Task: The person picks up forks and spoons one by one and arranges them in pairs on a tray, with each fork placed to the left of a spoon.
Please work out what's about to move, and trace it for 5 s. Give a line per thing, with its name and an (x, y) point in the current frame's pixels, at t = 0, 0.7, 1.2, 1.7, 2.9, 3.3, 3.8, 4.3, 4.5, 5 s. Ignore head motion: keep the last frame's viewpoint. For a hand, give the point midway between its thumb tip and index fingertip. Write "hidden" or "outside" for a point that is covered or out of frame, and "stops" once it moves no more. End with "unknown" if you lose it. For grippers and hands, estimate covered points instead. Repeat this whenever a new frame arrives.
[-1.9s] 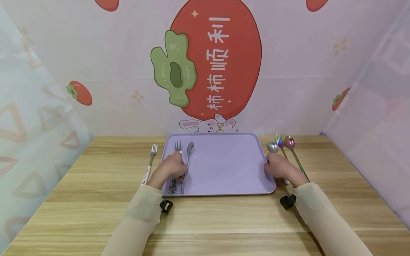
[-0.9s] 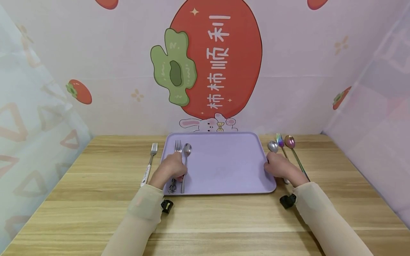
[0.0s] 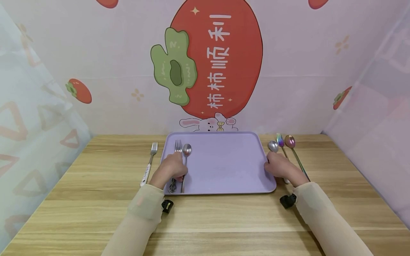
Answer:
left hand: (179, 170) (179, 170) (179, 170) (178, 167) (164, 155) (153, 155) (150, 156) (149, 161) (150, 162) (150, 167)

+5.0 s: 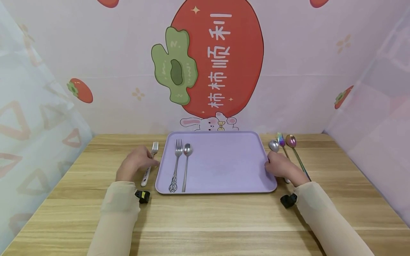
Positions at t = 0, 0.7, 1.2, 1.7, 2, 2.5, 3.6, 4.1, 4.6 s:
white-handled fork: (151, 164) (150, 164) (150, 164) (148, 164) (147, 164) (147, 157) (161, 146) (173, 148) (183, 149)
left hand: (150, 166) (147, 166) (145, 164) (143, 164) (143, 163) (142, 159) (157, 148) (168, 147) (181, 148)

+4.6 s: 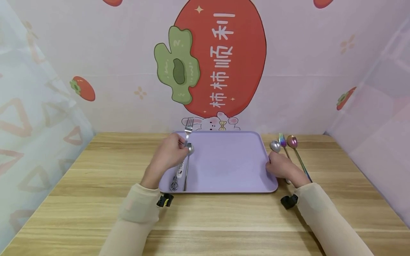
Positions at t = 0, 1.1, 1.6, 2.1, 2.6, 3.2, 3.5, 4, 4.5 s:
white-handled fork: (184, 149) (209, 156) (210, 158) (212, 160) (213, 163) (213, 165) stops
left hand: (182, 148) (206, 156) (207, 158) (209, 162) (208, 165) (209, 164) (209, 165) (210, 167) (210, 163)

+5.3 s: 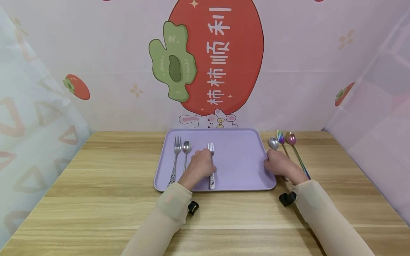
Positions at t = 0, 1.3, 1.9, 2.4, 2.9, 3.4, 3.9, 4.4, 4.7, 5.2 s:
left hand: (209, 165) (202, 162) (190, 157) (182, 153) (163, 152) (154, 155) (154, 159) (153, 162) (154, 163) (155, 168)

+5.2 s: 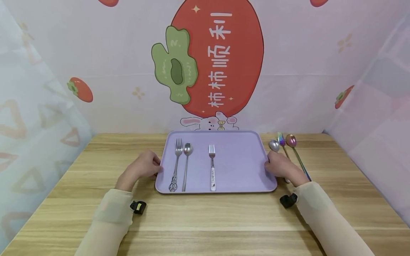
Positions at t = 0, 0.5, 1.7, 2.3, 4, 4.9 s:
right hand: (266, 165) (266, 165) (267, 166) (272, 158) (280, 164) (280, 162)

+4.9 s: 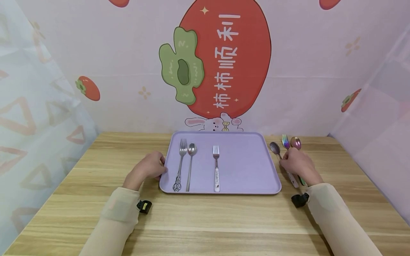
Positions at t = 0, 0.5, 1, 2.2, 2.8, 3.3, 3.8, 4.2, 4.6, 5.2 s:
white-handled spoon: (285, 164) (287, 161) (287, 160) (271, 156) (257, 156) (246, 158) (239, 161) (234, 163) (230, 165) (229, 168)
right hand: (285, 164) (287, 163) (286, 160) (271, 156) (255, 156) (244, 158) (236, 162) (230, 164) (225, 166) (225, 169)

